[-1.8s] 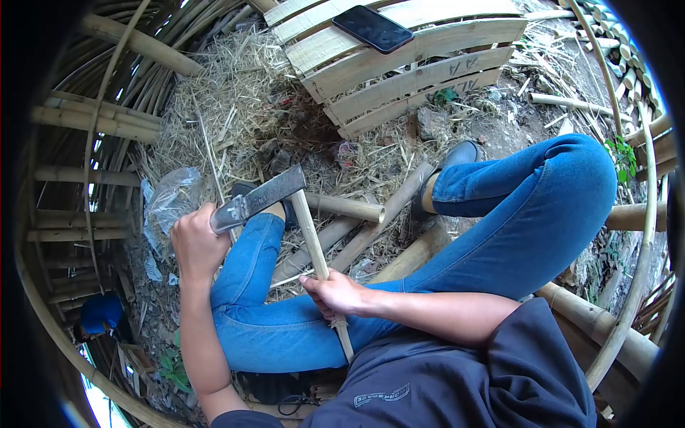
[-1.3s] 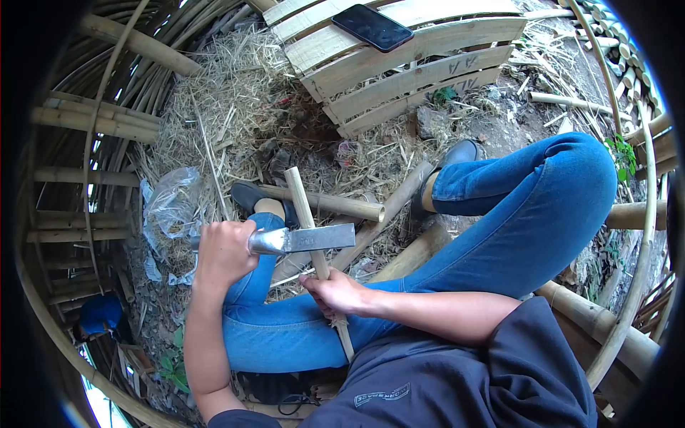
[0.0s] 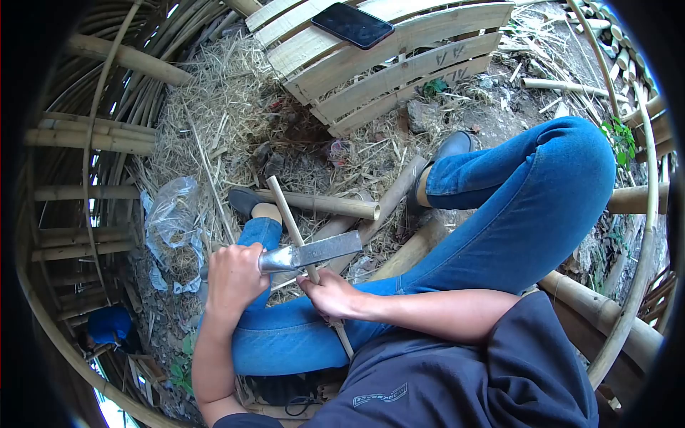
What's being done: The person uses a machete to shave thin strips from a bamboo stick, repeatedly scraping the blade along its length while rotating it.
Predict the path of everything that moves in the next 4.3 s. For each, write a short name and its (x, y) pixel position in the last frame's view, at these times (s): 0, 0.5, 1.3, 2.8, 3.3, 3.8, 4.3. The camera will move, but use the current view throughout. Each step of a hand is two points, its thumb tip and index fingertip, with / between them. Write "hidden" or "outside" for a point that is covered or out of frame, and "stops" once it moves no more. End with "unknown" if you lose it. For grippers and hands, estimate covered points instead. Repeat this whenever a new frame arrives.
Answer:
metal-handled machete: (287, 259) (270, 248) (227, 217) (269, 237) (196, 190) (256, 233) (239, 204)
left hand: (262, 263)/(256, 259) (249, 248)/(243, 247) (211, 233)/(203, 237) (244, 244)/(239, 241) (186, 214)/(180, 219) (237, 231)/(231, 233) (216, 214)/(212, 213)

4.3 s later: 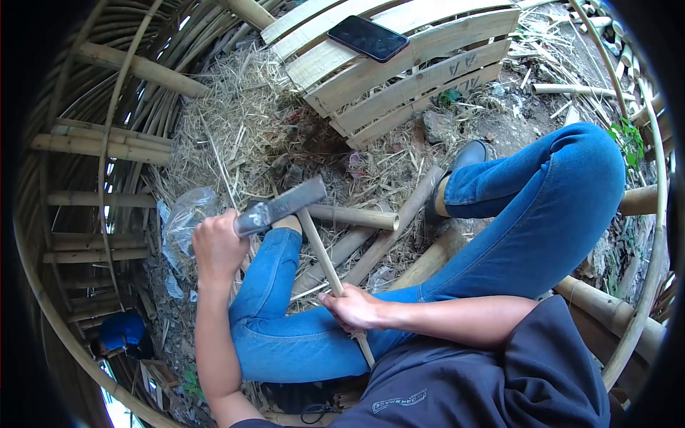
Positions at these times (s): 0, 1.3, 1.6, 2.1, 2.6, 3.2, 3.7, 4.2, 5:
metal-handled machete: (262, 215) (235, 199) (282, 240) (290, 240) (282, 203) (291, 243) (247, 205) (269, 223) (353, 216)
pale split bamboo stick: (333, 278) (332, 279) (334, 278) (332, 279) (335, 281) (333, 279) (331, 286) (337, 281) (337, 293)
left hand: (239, 224)/(234, 223) (220, 213)/(215, 217) (257, 237)/(250, 243) (267, 242)/(263, 240) (253, 216)/(250, 217) (270, 248)/(260, 251) (235, 226)/(230, 229) (262, 241)/(246, 249) (335, 279)/(313, 249)
right hand: (317, 293)/(336, 309) (317, 295)/(330, 312) (318, 291)/(331, 308) (318, 293)/(330, 305) (320, 294)/(330, 307) (319, 292)/(335, 309) (317, 298)/(336, 316) (310, 297)/(329, 308) (313, 291)/(313, 266)

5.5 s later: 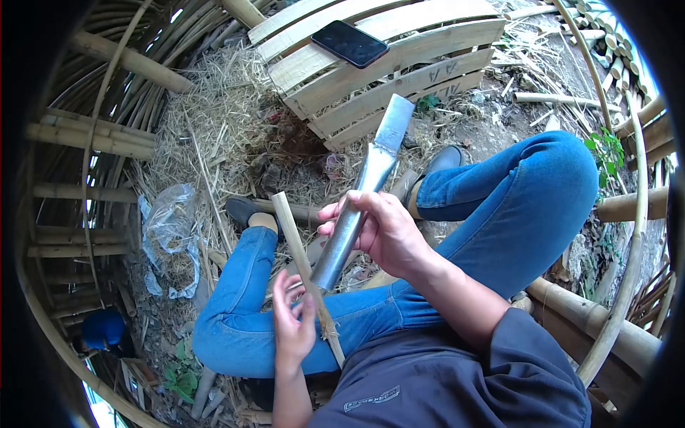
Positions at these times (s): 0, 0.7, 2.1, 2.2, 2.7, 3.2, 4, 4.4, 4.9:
metal-handled machete: (369, 180) (344, 116) (351, 192) (353, 175) (352, 167) (352, 184) (347, 212) (351, 203) (362, 148)
pale split bamboo stick: (307, 278) (294, 253) (317, 243) (317, 241) (320, 241) (323, 245) (321, 246) (322, 250) (326, 251)
left hand: (308, 294)/(284, 271) (306, 246)/(316, 262) (321, 232)/(329, 254) (323, 233)/(329, 255) (323, 235)/(331, 258) (329, 236)/(336, 257) (330, 241)/(334, 248) (329, 241)/(334, 244) (334, 244)/(336, 257)
right hand: (355, 192)/(335, 208) (363, 202)/(378, 190) (378, 179)/(382, 175) (384, 166)/(385, 161) (382, 165)/(385, 161) (384, 178)/(384, 171) (375, 208)/(382, 200) (380, 194)/(385, 188) (395, 149)/(396, 146)

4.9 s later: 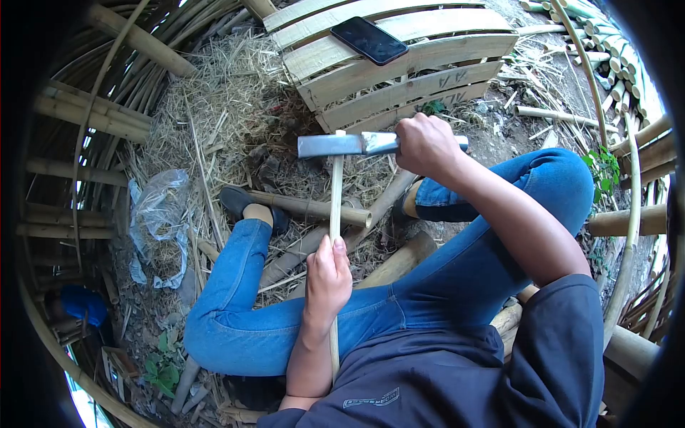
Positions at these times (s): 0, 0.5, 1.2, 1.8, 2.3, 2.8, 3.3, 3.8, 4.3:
metal-handled machete: (375, 143) (355, 194) (369, 157) (385, 113) (362, 181) (377, 131) (355, 189) (367, 160) (381, 128)
pale split bamboo stick: (334, 244) (324, 241) (327, 237) (322, 238) (327, 236) (328, 238) (320, 238) stops
left hand: (341, 238)/(342, 252) (328, 232)/(334, 245) (330, 233)/(339, 250) (323, 232)/(335, 252) (329, 233)/(340, 251) (330, 233)/(339, 251) (320, 232)/(331, 249) stops
right hand: (408, 148)/(409, 144) (390, 195)/(390, 186) (401, 157)/(402, 151) (411, 127)/(411, 120) (393, 177)/(398, 172) (410, 135)/(413, 128) (389, 185)/(391, 177) (398, 165)/(402, 159) (402, 143)/(409, 137)

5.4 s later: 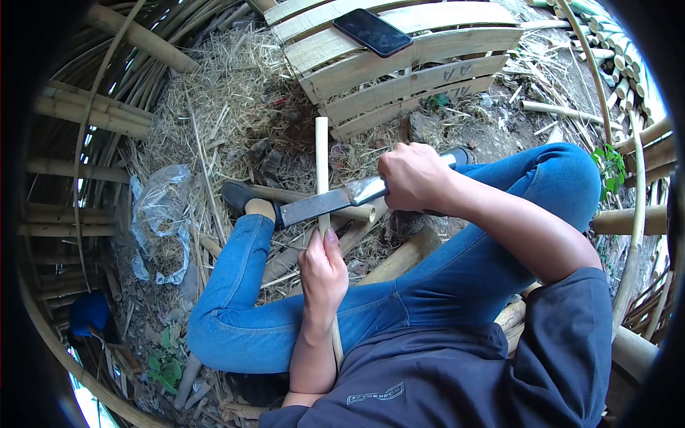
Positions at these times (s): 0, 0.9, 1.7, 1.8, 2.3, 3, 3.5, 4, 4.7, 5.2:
metal-handled machete: (361, 192) (376, 139) (376, 135) (380, 128) (359, 191) (379, 134) (364, 180) (384, 119) (367, 182) (382, 132)
left hand: (330, 230)/(335, 240) (327, 230)/(333, 244) (330, 231)/(341, 250) (331, 231)/(342, 250) (327, 229)/(339, 247) (329, 229)/(340, 249) (326, 228)/(337, 248) (329, 232)/(340, 254) (325, 229)/(338, 249) (330, 233)/(341, 254)
right hand: (397, 192)/(398, 182) (410, 149)/(412, 143) (411, 144)/(413, 137) (415, 137)/(415, 131) (395, 189)/(395, 179) (410, 138)/(412, 130) (399, 174)/(401, 166) (418, 127)/(421, 119) (403, 183)/(404, 173) (414, 135)/(418, 129)

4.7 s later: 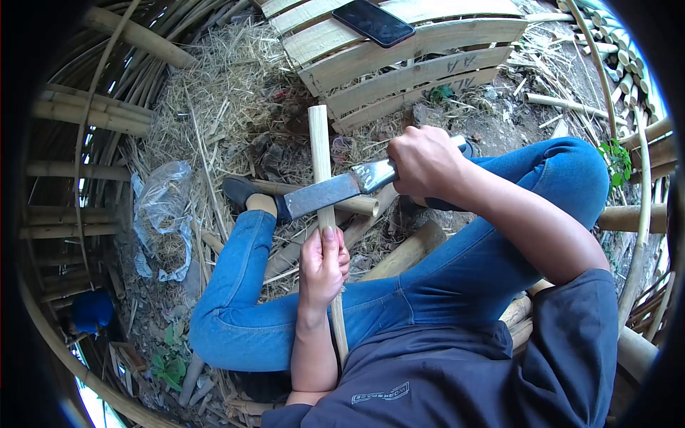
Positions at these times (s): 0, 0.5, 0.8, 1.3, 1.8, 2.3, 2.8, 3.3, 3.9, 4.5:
metal-handled machete: (369, 177) (385, 124) (370, 162) (368, 177) (380, 143) (374, 145) (366, 177) (383, 119) (359, 185) (380, 137)
pale split bamboo stick: (327, 227) (330, 229) (316, 228) (320, 226) (322, 230) (311, 228) (316, 228) (322, 230) (315, 230) (329, 233)
left hand: (327, 225)/(340, 245) (332, 230)/(343, 251) (316, 227)/(331, 245) (322, 226)/(334, 246) (323, 230)/(336, 250) (312, 226)/(326, 245) (320, 226)/(331, 244) (326, 230)/(337, 250) (320, 226)/(329, 241) (334, 230)/(336, 246)
right hand: (407, 177)/(408, 167) (419, 127)/(423, 121) (405, 163)/(408, 155) (403, 173)/(408, 166) (415, 144)/(417, 136) (411, 150)/(410, 143) (403, 174)/(404, 164) (417, 128)/(420, 120) (397, 183)/(398, 173) (411, 143)/(414, 138)

